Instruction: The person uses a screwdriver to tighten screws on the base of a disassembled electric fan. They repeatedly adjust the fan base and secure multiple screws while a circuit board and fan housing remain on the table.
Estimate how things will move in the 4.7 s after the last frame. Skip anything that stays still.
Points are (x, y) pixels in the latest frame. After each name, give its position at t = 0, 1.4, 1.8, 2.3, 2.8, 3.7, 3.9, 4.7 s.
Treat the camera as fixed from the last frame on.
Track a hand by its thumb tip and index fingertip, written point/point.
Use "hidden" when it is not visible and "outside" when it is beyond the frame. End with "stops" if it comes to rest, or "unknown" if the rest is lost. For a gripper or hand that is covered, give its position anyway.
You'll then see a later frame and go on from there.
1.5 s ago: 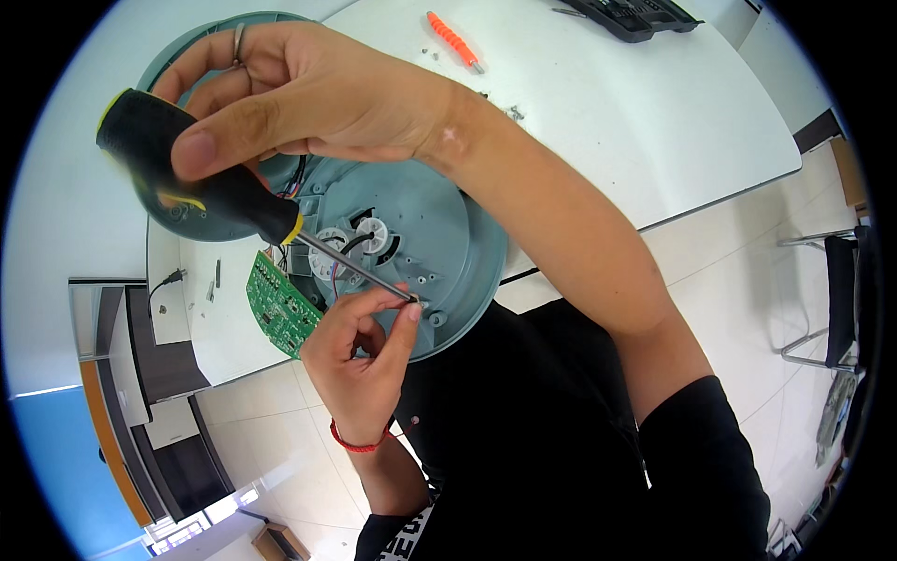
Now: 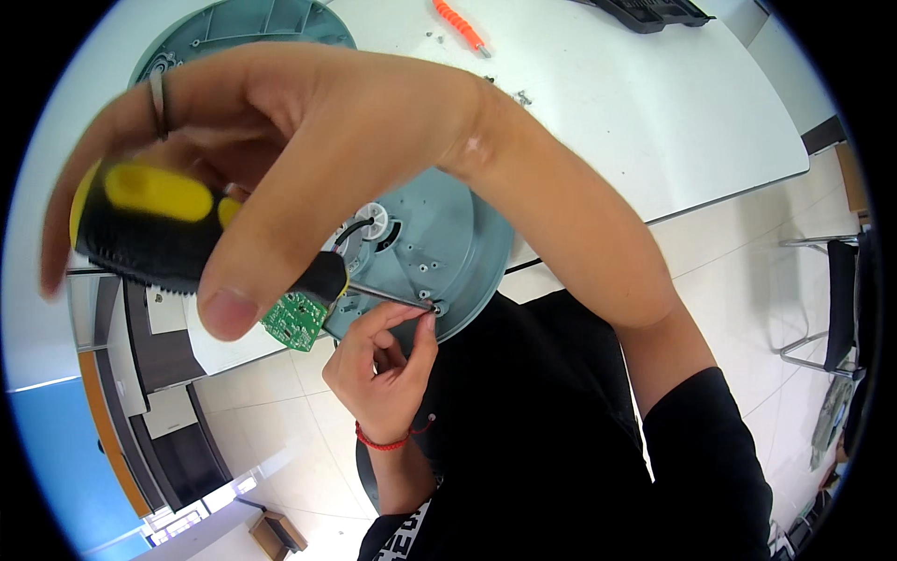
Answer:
black and yellow screwdriver: (245, 252) (336, 317) (353, 311) (352, 323) (342, 303) (395, 309) (395, 294) (385, 265)
left hand: (428, 320)/(402, 308) (460, 319)/(424, 289) (462, 315)/(424, 289) (464, 313)/(424, 284) stops
right hand: (236, 363)/(100, 259) (200, 363)/(128, 128) (195, 312)/(88, 166) (216, 373)/(96, 160) unknown

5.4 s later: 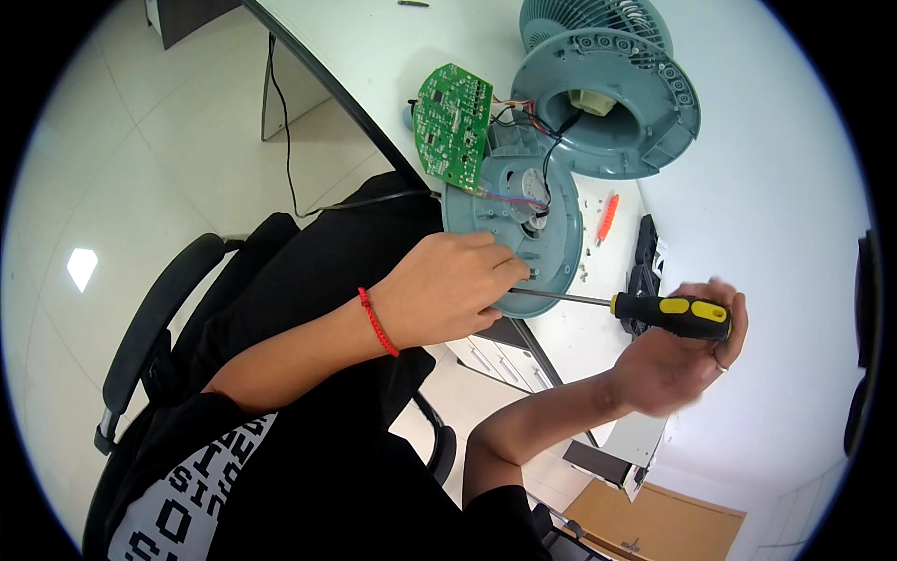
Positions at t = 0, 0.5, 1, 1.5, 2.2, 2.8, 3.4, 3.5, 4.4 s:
black and yellow screwdriver: (638, 307) (640, 316) (641, 316) (644, 317) (649, 296) (675, 286) (591, 227) (588, 237) (594, 224)
left hand: (495, 314)/(518, 279) (496, 313)/(520, 278) (495, 314)/(520, 280) (495, 318)/(519, 282) (513, 292)/(545, 271) (504, 272)/(514, 257) (498, 267)/(504, 252) (500, 270)/(508, 255) (501, 268)/(514, 255)
right hand: (711, 357)/(741, 311) (710, 342)/(740, 309) (714, 360)/(749, 318) (709, 370)/(754, 318) (681, 325)/(727, 287) (651, 293)/(714, 256) (547, 272)/(568, 275) (545, 275)/(564, 280) (542, 271)/(564, 264)

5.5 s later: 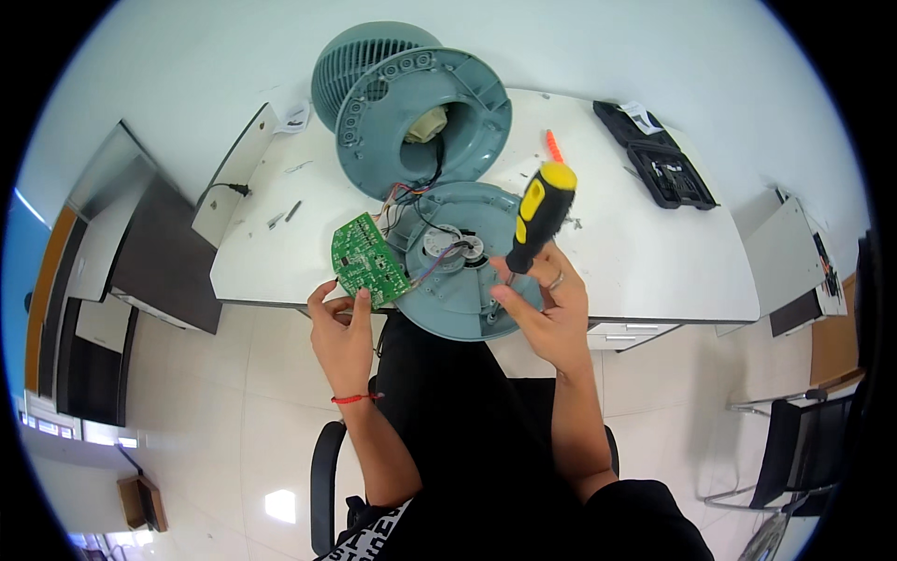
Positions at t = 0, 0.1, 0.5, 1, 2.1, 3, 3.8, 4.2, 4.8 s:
black and yellow screwdriver: (533, 234) (534, 244) (540, 239) (543, 236) (557, 241) (555, 239) (556, 239) (571, 248) (652, 234)
left hand: (362, 291)/(333, 282) (361, 288)/(334, 278) (351, 276)/(330, 264) (359, 266)/(337, 257) (361, 274)/(341, 261) (496, 322)/(494, 312) (503, 318)/(499, 314) stops
right hand: (496, 290)/(504, 272) (499, 293)/(510, 274) (505, 293)/(508, 270) (504, 292)/(512, 269) (516, 282)/(524, 262) (514, 287)/(514, 261) (532, 272)/(540, 220) (532, 273)/(552, 217) (621, 229)/(625, 198)

